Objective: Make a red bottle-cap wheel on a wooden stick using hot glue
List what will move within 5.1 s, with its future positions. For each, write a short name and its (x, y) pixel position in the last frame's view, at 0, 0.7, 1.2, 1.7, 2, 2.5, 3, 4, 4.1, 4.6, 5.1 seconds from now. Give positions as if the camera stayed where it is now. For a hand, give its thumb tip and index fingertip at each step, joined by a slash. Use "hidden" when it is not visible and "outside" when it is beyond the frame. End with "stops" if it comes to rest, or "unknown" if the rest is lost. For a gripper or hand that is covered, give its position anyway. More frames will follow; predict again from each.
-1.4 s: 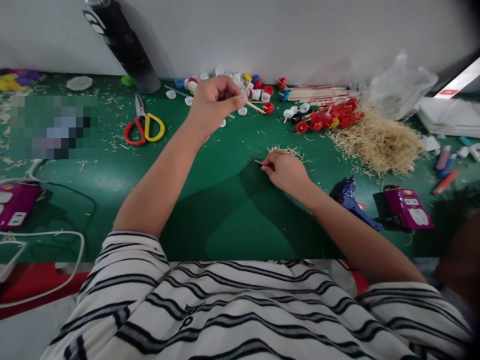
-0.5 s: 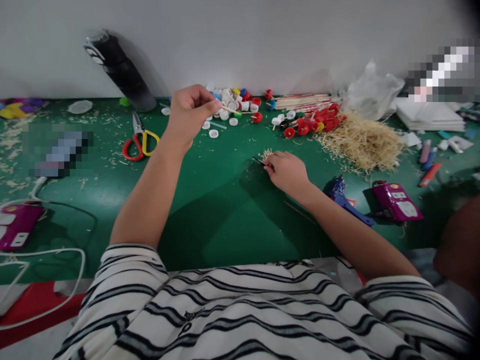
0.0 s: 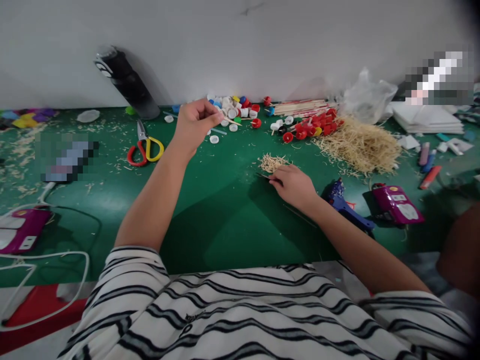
short wooden stick: (231, 121) (245, 153) (243, 163) (242, 180) (208, 141) (214, 147) (217, 151) (221, 154) (223, 155) (227, 158) (234, 165)
silver utility knife: (271, 179) (297, 188) (289, 182) (248, 219) (243, 172) (282, 162) (292, 160) (323, 178) (321, 185) (328, 191) (436, 158)
small pile of wood shavings: (274, 163) (274, 163) (274, 163) (274, 163) (278, 163) (293, 168) (301, 165) (305, 158) stops
left hand: (226, 113)/(215, 119) (241, 152)/(238, 150) (239, 161)/(238, 159) (238, 177)/(237, 176) (205, 137)/(201, 134) (210, 143)/(207, 141) (213, 146)/(210, 145) (218, 150)/(214, 149) (219, 151)/(216, 151) (224, 154)/(219, 154) (231, 162)/(228, 160)
right hand: (273, 181)/(271, 184) (300, 187)/(295, 189) (295, 180)/(283, 183) (254, 218)/(249, 219) (244, 173)/(242, 174) (277, 155)/(275, 156) (286, 157)/(283, 157) (321, 173)/(320, 168) (318, 183)/(316, 181) (329, 190)/(325, 188) (432, 152)/(397, 141)

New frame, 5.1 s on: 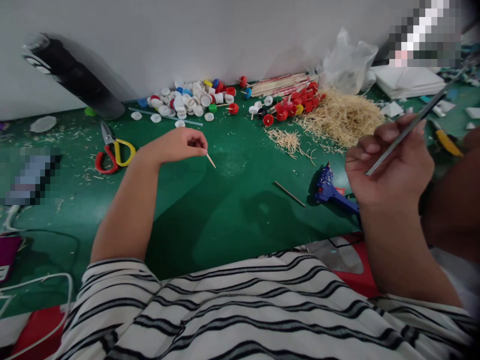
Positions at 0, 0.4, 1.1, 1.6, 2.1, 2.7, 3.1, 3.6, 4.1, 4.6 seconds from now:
short wooden stick: (209, 159) (226, 179) stops
silver utility knife: (414, 123) (357, 101) (270, 123) (268, 152) (272, 142) (305, 137) (315, 131) (306, 149) (306, 149) (313, 138)
small pile of wood shavings: (286, 141) (286, 141) (284, 137) (283, 136) (294, 141) (321, 142) (328, 140) hidden hidden hidden
left hand: (208, 155)/(205, 154) (235, 172)/(237, 168) (263, 187)/(274, 157) (255, 192)/(262, 200) (253, 192)/(260, 199) stops
right hand: (409, 117)/(374, 110) (309, 106)/(297, 90) (248, 121)/(245, 112) (267, 149)/(266, 151) (273, 137)/(273, 138) (303, 133)/(304, 132) (316, 127)/(317, 125) (305, 147)/(302, 146) (305, 147)/(304, 146) (309, 136)/(307, 134)

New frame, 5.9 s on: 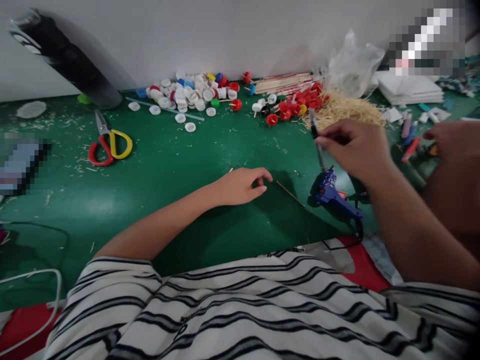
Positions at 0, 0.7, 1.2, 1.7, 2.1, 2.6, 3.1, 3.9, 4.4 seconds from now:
silver utility knife: (317, 142) (264, 172) stops
left hand: (264, 189)/(270, 184) (275, 185)/(271, 190) stops
right hand: (315, 141)/(317, 139) (360, 161)/(356, 159) (349, 171)/(338, 165) (343, 171)/(338, 165) (341, 168)/(340, 170) (345, 164)/(339, 161) (347, 160)/(346, 163) (342, 166)/(342, 167) (341, 160)/(340, 162)

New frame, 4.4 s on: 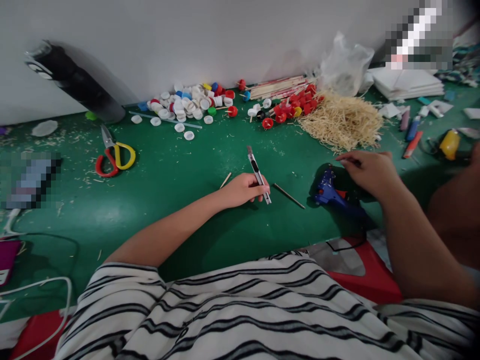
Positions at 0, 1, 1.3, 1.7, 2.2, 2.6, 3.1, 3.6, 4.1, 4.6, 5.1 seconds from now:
short wooden stick: (226, 181) (226, 181) (226, 181) (226, 181) (226, 181) (226, 181) (226, 181) (226, 181) (224, 180) (209, 181) (181, 192)
silver utility knife: (259, 176) (240, 152) (203, 162) (197, 161) (204, 163) (222, 172) (248, 198) (270, 186) (257, 197) (248, 206) (248, 212)
blue hot glue gun: (333, 194) (333, 194) (333, 194) (335, 195) (334, 195) (315, 181) stops
left hand: (269, 189)/(266, 193) (255, 163)/(251, 171) (221, 173)/(223, 179) (214, 169)/(217, 175) (220, 173)/(222, 178) (233, 182)/(233, 190) (252, 218)/(244, 225) (222, 182)/(221, 180) (220, 182)/(221, 185) (203, 182)/(202, 187) (182, 171)/(185, 177)
right hand: (340, 159)/(338, 161) (255, 191)/(245, 186) (314, 198)/(314, 193) (335, 206)/(343, 198) (335, 204)/(342, 197) (312, 208)/(307, 199) (250, 198)/(237, 196) (265, 179)/(262, 178) (252, 193)/(247, 196) (245, 207)/(242, 210) (330, 203)/(323, 194)

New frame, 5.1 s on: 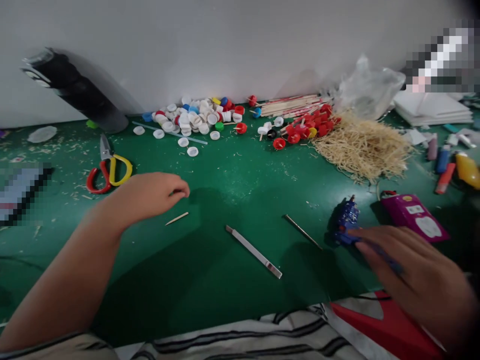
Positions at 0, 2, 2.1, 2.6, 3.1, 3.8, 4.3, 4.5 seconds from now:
blue hot glue gun: (353, 231) (366, 172) (356, 163) (289, 168) (288, 176) (284, 178) (280, 182) (279, 184)
red bottle cap: hidden (221, 108) (216, 126) (230, 173) (233, 181) (222, 184) (226, 177) (228, 179)
left hand: (181, 193)/(184, 199) (225, 105)/(218, 92) (222, 133)/(209, 118) (236, 177)/(233, 174) (241, 190)/(241, 177) (242, 186)/(229, 180) (233, 186)/(222, 171) (231, 188)/(224, 173)
right hand: (356, 251)/(346, 237) (367, 190)/(333, 189) (353, 184)/(328, 178) (281, 180)/(274, 181) (277, 188)/(272, 189) (274, 190)/(270, 191) (272, 197)/(267, 195) (271, 198)/(266, 197)

